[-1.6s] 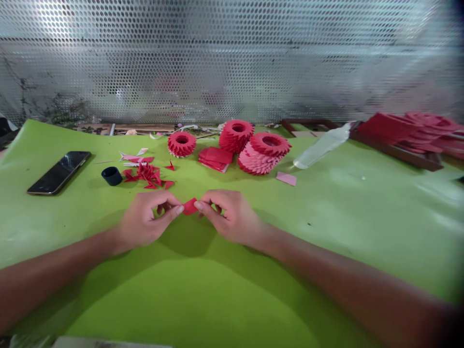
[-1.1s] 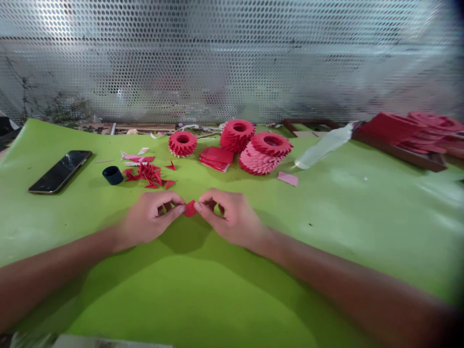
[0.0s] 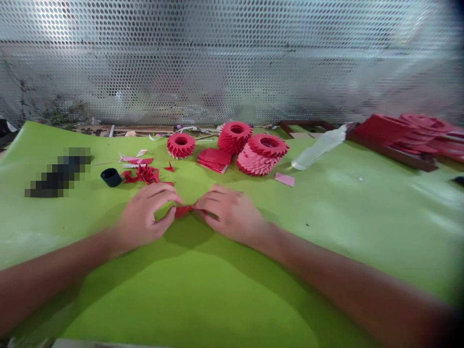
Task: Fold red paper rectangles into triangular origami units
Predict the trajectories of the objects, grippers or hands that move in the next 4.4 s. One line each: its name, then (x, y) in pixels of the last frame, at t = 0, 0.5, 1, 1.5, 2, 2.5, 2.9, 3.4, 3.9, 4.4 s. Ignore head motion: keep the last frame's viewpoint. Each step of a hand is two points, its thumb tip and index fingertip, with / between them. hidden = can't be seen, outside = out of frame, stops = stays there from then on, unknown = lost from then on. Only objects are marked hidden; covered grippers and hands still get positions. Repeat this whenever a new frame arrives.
small folded red paper: (183, 210) (187, 210) (187, 209) (188, 208) (189, 208) (190, 207) (190, 207) (186, 203) (189, 217) (184, 216)
left hand: (175, 205)/(180, 204) (180, 224)/(186, 220) (181, 223)/(185, 224) (184, 226)/(190, 220) (183, 225)/(189, 220) (185, 230)/(187, 219) (184, 231)/(189, 217) (187, 208)/(183, 218) (187, 216)/(186, 227) (184, 210)/(180, 223)
right hand: (197, 210)/(193, 210) (198, 216)/(193, 216) (193, 204)/(196, 205) (193, 204)/(197, 204) (193, 204)/(197, 204) (192, 206)/(193, 198) (193, 207)/(189, 199) (186, 214)/(191, 215) (192, 204)/(190, 205) (195, 218)/(186, 223)

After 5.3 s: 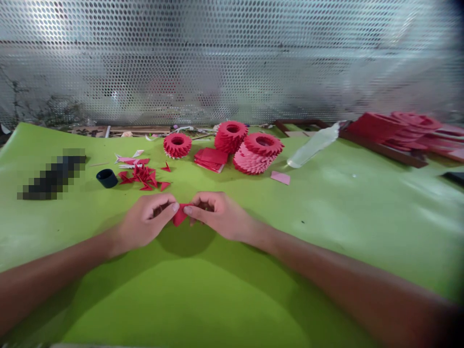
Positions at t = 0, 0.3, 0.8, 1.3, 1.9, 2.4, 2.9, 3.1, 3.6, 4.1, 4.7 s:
left hand: (180, 205)/(174, 221) (180, 207)/(175, 222) (181, 206)/(176, 222) (180, 211)/(173, 226) (180, 210)/(178, 226) (178, 202)/(173, 219) (181, 210)/(174, 225) (180, 210)/(180, 217) (177, 214)/(180, 209) stops
right hand: (180, 211)/(190, 220) (179, 211)/(186, 217) (181, 209)/(188, 219) (182, 208)/(184, 218) (179, 212)/(194, 221) (185, 209)/(192, 213) (189, 220)/(190, 222) (189, 222)/(188, 223) (190, 225)/(184, 222) (190, 227)/(183, 225) (186, 219)/(182, 216)

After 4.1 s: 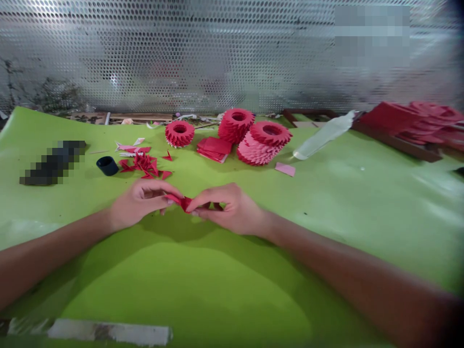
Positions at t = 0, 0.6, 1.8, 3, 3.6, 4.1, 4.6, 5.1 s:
left hand: (176, 203)/(183, 201) (177, 203)/(182, 200) (184, 200)/(175, 215) (184, 201)/(178, 210) (184, 201)/(174, 211) (187, 203)/(178, 213) (184, 200)/(176, 214) (186, 208)/(178, 214)
right hand: (191, 216)/(184, 214) (188, 208)/(184, 205) (180, 211)/(182, 192) (185, 200)/(191, 216) (185, 203)/(190, 216) (182, 200)/(191, 214) (184, 202)/(192, 216) (183, 206)/(191, 217)

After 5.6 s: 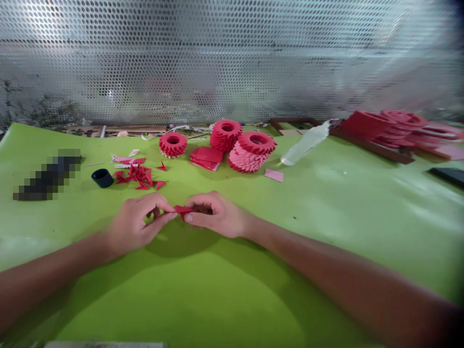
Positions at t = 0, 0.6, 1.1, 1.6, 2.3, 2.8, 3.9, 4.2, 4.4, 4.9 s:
small folded red paper: (183, 211) (177, 206) (176, 209) (175, 206) (174, 208) (182, 214) (178, 205) (178, 207) stops
left hand: (173, 213)/(171, 218) (175, 207)/(168, 222) (175, 208)/(170, 222) (173, 205)/(167, 220) (174, 208)/(168, 224) (177, 217)/(186, 218) (176, 205)/(173, 217) (177, 205)/(170, 219) (177, 207)/(171, 219) (178, 208)/(165, 223)
right hand: (179, 218)/(186, 224) (184, 199)/(183, 214) (176, 207)/(186, 221) (178, 204)/(179, 214) (176, 210)/(183, 218) (179, 210)/(184, 215) (179, 207)/(186, 217) (179, 211)/(186, 221) stops

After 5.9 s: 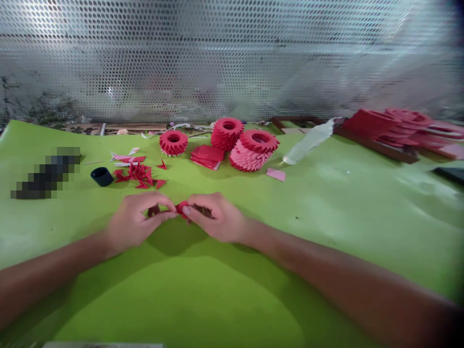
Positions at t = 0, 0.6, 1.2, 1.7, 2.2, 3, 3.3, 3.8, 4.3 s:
small folded red paper: (183, 210) (183, 206) (179, 206) (176, 207) (177, 202) (175, 206) (177, 206) (179, 211) (181, 209)
left hand: (177, 211)/(174, 215) (179, 213)/(174, 218) (178, 208)/(169, 222) (176, 203)/(170, 219) (175, 204)/(174, 217) (178, 211)/(171, 224) (179, 212)/(175, 223) (175, 214)/(172, 225) (181, 214)/(174, 227)
right hand: (180, 211)/(190, 223) (180, 212)/(190, 223) (180, 208)/(188, 226) (182, 214)/(177, 216) (183, 206)/(180, 205) (176, 210)/(179, 216) (178, 206)/(181, 217) (181, 217)/(183, 221) (185, 215)/(188, 221)

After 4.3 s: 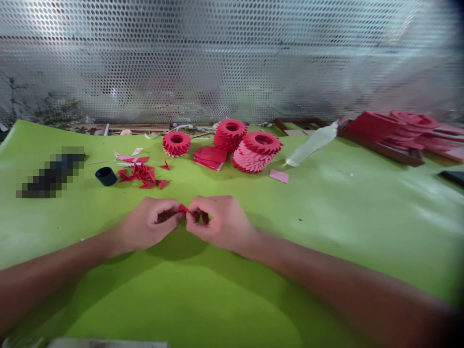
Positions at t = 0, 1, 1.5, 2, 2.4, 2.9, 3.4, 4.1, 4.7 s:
left hand: (185, 215)/(177, 227) (181, 212)/(176, 226) (180, 215)/(176, 226) (181, 214)/(177, 227) (179, 216)/(173, 229) (179, 214)/(173, 226) (181, 210)/(176, 225) (182, 210)/(172, 226) (155, 171)/(165, 186)
right hand: (188, 216)/(192, 221) (186, 209)/(189, 221) (188, 215)/(189, 220) (188, 214)/(189, 218) (188, 218)/(190, 221) (182, 213)/(185, 221) (182, 209)/(193, 221) (184, 210)/(191, 220) (194, 190)/(195, 197)

